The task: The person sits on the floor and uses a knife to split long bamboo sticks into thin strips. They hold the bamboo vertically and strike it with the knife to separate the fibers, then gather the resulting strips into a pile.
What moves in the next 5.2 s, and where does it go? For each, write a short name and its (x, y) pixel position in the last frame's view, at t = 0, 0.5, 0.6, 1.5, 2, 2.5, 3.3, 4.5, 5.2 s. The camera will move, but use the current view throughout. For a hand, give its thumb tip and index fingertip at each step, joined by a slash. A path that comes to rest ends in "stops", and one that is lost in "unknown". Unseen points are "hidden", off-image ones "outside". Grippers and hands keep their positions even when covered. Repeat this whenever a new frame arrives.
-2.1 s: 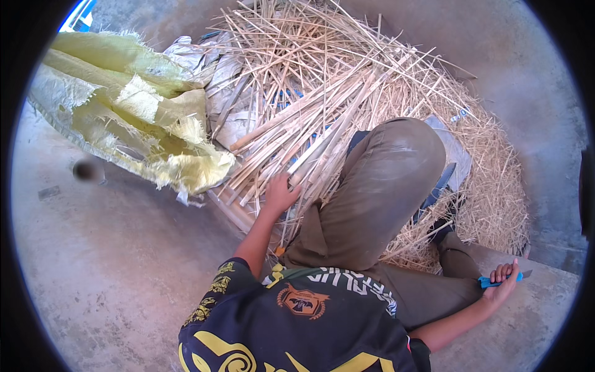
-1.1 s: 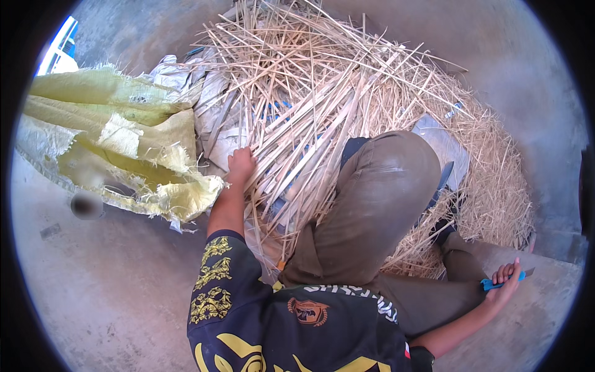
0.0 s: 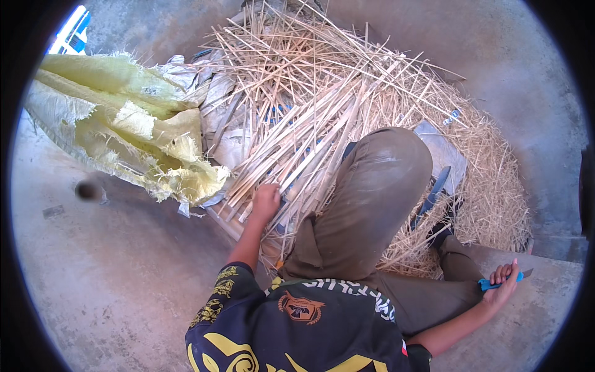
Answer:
blue utility knife: (503, 280) (503, 279) (503, 279) (504, 278) (503, 278) (502, 277) (402, 228) stops
large black knife: (434, 193) (434, 193) (434, 193) (434, 193) (434, 193) (434, 193) (434, 193) (423, 189) (434, 182)
long bamboo stick: (338, 146) (338, 146) (338, 146) (340, 142) (341, 148) (288, 119) hidden (483, 103) (491, 96)
left hand: (275, 191)/(276, 184) (288, 191)/(281, 188) (288, 192)/(281, 189) (328, 192)/(313, 190) (315, 180)/(325, 196) (223, 150)/(272, 134) unknown

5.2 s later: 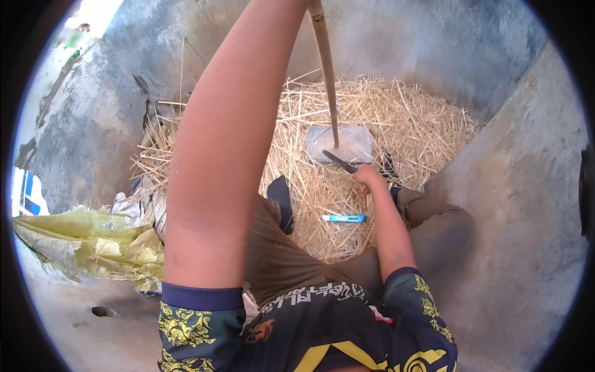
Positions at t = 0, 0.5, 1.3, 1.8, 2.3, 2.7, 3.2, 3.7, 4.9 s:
large black knife: (345, 165) (440, 100) (410, 149) (367, 150) (326, 134) (381, 108) (526, 188) (481, 97) (518, 143)
long bamboo stick: (326, 65) (285, 32) (319, 49) (319, 50) (301, 38) (287, 44) (280, 59) (293, 59) (308, 98)
right hand: (353, 175)/(359, 178) (436, 139)/(427, 150) (387, 167)/(379, 179) (361, 169)/(363, 182) (332, 182)/(334, 189) (376, 155)/(377, 170) (458, 136)/(448, 151) (443, 137)/(442, 157) (477, 163)/(473, 194)

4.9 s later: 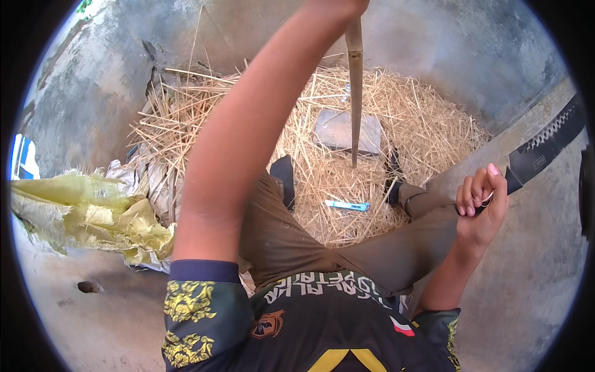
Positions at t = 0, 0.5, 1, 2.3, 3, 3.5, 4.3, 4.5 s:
large black knife: (535, 154) (528, 138) (368, 116) (451, 180) (415, 134) (353, 159) (365, 155) (523, 141)
long bamboo stick: (355, 74) (350, 59) (345, 45) (334, 94) (338, 66) (350, 65) (318, 60) (309, 59)
right hand: (495, 166)/(488, 194) (500, 156)/(494, 186) (353, 158)/(359, 168) (450, 177)/(442, 194) (398, 173)/(407, 189) (343, 198)/(353, 206) (345, 197)/(359, 208) (491, 167)/(491, 188)

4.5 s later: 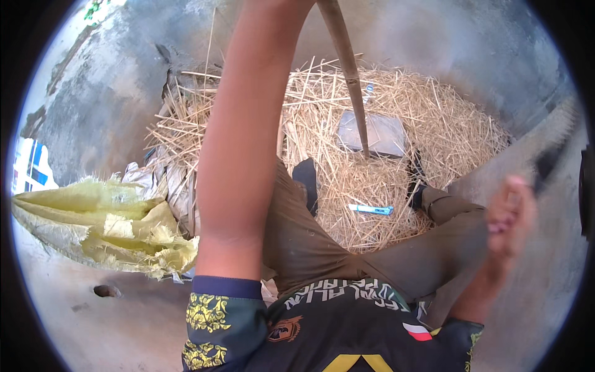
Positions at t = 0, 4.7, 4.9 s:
large black knife: (549, 158) (533, 231) (403, 150)
long bamboo stick: (350, 70) (391, 69) (409, 59)
right hand: (518, 183)/(516, 204) (512, 202)/(499, 217) (399, 198)/(407, 210)

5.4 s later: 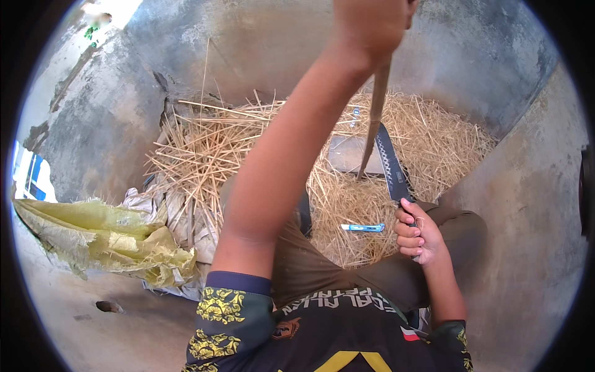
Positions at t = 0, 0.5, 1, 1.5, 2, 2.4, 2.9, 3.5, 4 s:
large black knife: (393, 174) (487, 192) (563, 215) (424, 172) (369, 183) (577, 196) (493, 173) (509, 180) (364, 186)
long bamboo stick: (378, 98) (326, 98) (327, 89) (355, 99) (373, 96) (322, 91) (320, 96) (338, 113) (340, 85)

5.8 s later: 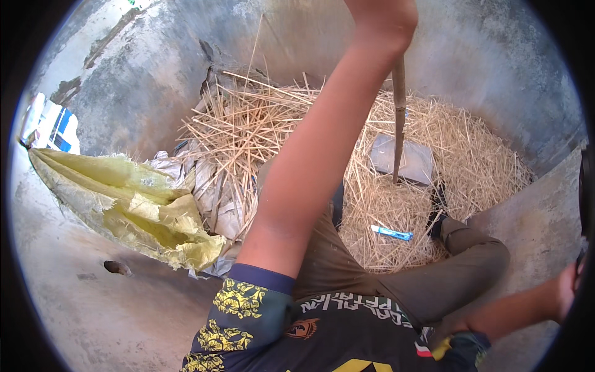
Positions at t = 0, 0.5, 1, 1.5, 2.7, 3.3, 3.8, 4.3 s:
large black knife: hidden (442, 186) (544, 163) (429, 185) (513, 157) (455, 167) (426, 179) (565, 244)
long bamboo stick: (400, 98) (412, 141) (402, 100) hidden (423, 101) (428, 104) (427, 111) (417, 105)

